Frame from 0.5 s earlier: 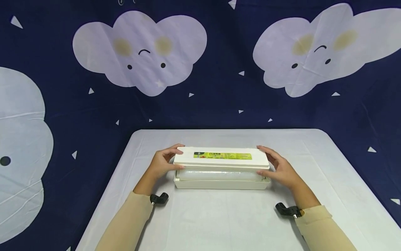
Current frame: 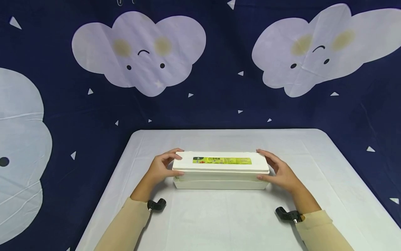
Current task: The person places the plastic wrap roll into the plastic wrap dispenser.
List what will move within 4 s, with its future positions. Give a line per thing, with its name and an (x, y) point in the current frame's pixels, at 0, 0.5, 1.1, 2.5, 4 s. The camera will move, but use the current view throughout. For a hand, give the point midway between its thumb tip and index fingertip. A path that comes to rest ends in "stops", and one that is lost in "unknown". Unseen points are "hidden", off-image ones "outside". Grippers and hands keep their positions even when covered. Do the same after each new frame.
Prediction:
left hand: (182, 167) (182, 174) (182, 178) (184, 174) (183, 173)
right hand: (259, 164) (260, 168) (261, 172) stops

